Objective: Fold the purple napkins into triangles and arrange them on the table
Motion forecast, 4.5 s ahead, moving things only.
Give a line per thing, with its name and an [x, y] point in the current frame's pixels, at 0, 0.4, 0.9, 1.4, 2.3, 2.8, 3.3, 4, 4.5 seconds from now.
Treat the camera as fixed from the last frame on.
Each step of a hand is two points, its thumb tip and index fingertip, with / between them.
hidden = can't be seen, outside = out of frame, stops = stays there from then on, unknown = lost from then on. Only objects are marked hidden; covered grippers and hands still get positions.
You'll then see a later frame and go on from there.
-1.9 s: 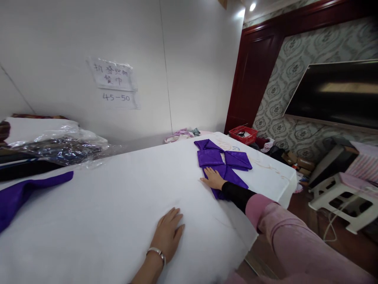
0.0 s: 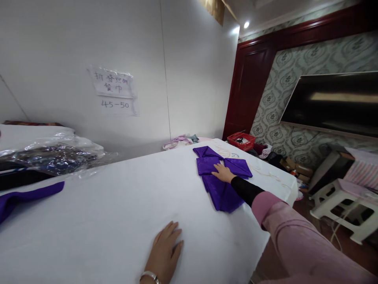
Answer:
purple patterned napkin: [5, 207] [5, 207] [5, 207] [5, 207] [5, 207] [5, 207] [5, 207] [5, 207] outside
left hand: [178, 241]/[182, 231] [179, 240]/[182, 230] [148, 231]/[148, 224] [108, 243]/[103, 238] [109, 251]/[107, 243] [110, 251]/[107, 243] [88, 260]/[86, 253] [15, 283]/[19, 273] outside
right hand: [212, 173]/[213, 165] [196, 255]/[184, 234] [181, 259]/[176, 242] [183, 256]/[178, 245] [228, 202]/[227, 194] [210, 213]/[205, 201] outside outside outside

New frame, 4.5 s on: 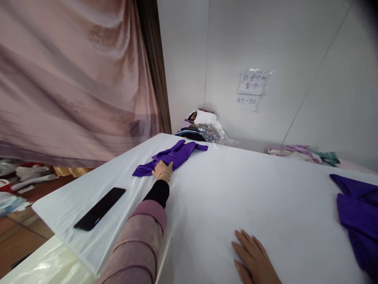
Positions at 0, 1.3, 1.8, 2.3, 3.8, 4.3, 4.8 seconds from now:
purple patterned napkin: [173, 157] [273, 266] [296, 281] [264, 237] hidden hidden outside
left hand: [172, 162]/[164, 162] [230, 227]/[233, 218] [211, 201]/[210, 196] [203, 194]/[205, 191] [168, 189]/[169, 184] [151, 229]/[157, 215] outside
right hand: [238, 262]/[229, 244] [274, 224]/[263, 217] [278, 227]/[270, 219] [295, 226]/[286, 220] outside outside outside

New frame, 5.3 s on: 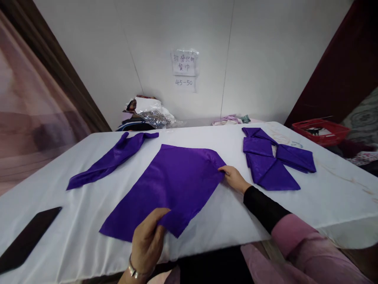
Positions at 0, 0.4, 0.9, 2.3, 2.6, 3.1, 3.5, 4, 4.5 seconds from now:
purple patterned napkin: [172, 187] [172, 183] [182, 178] [191, 178] stops
left hand: [164, 220]/[172, 215] [158, 223]/[164, 216] [151, 179]/[149, 191] [181, 151]/[179, 155] [180, 152]/[179, 155] [191, 153]/[188, 149] [199, 156]/[190, 152] stops
right hand: [226, 176]/[217, 171] [242, 161]/[239, 158] [243, 177]/[242, 177] [241, 177]/[241, 174] [241, 177]/[241, 173] [241, 177]/[241, 173] [241, 177]/[241, 174] [243, 177]/[242, 173] [245, 178]/[244, 177]

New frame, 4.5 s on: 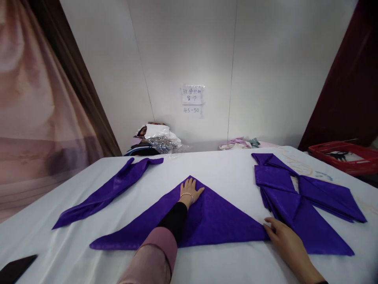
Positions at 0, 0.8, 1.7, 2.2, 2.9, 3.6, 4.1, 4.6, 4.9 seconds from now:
purple patterned napkin: [195, 219] [195, 218] [186, 214] [189, 214] [183, 218] [185, 217] [186, 217] [185, 216] [182, 217]
right hand: [265, 224]/[263, 220] [270, 226]/[263, 222] [269, 221]/[266, 216] [269, 210]/[269, 205] [246, 203]/[245, 195] [243, 208]/[240, 194] [239, 212]/[239, 213] [240, 211]/[239, 200] [229, 224]/[232, 207]

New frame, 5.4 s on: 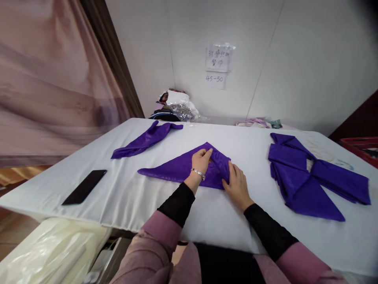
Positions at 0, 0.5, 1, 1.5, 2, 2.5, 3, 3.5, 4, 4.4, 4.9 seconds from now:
purple patterned napkin: [195, 168] [191, 168] [186, 168] [182, 169] [184, 168] [184, 168] [185, 168] [201, 177] [199, 183] [199, 183] [202, 184]
left hand: [213, 148]/[208, 158] [173, 147]/[173, 155] [150, 157]/[150, 163] [140, 171]/[140, 177] [145, 167]/[144, 170] [147, 167]/[147, 173] [146, 174]/[141, 175] [164, 191]/[161, 194] [165, 205]/[163, 203] [165, 204]/[166, 202] [165, 205]/[166, 206]
right hand: [225, 178]/[229, 162] [214, 179]/[212, 161] [206, 183]/[201, 166] [201, 183]/[194, 171] [204, 184]/[197, 180] [202, 184]/[198, 184] [205, 183]/[201, 180] [235, 189]/[230, 183] [217, 192]/[211, 181] [208, 187]/[205, 175] [204, 167]/[205, 157]

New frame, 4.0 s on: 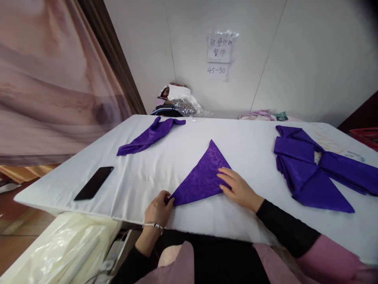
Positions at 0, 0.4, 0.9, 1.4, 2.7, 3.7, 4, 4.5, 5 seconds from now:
right hand: [223, 186]/[216, 175] [213, 182]/[210, 170] [209, 161]/[209, 152] unknown

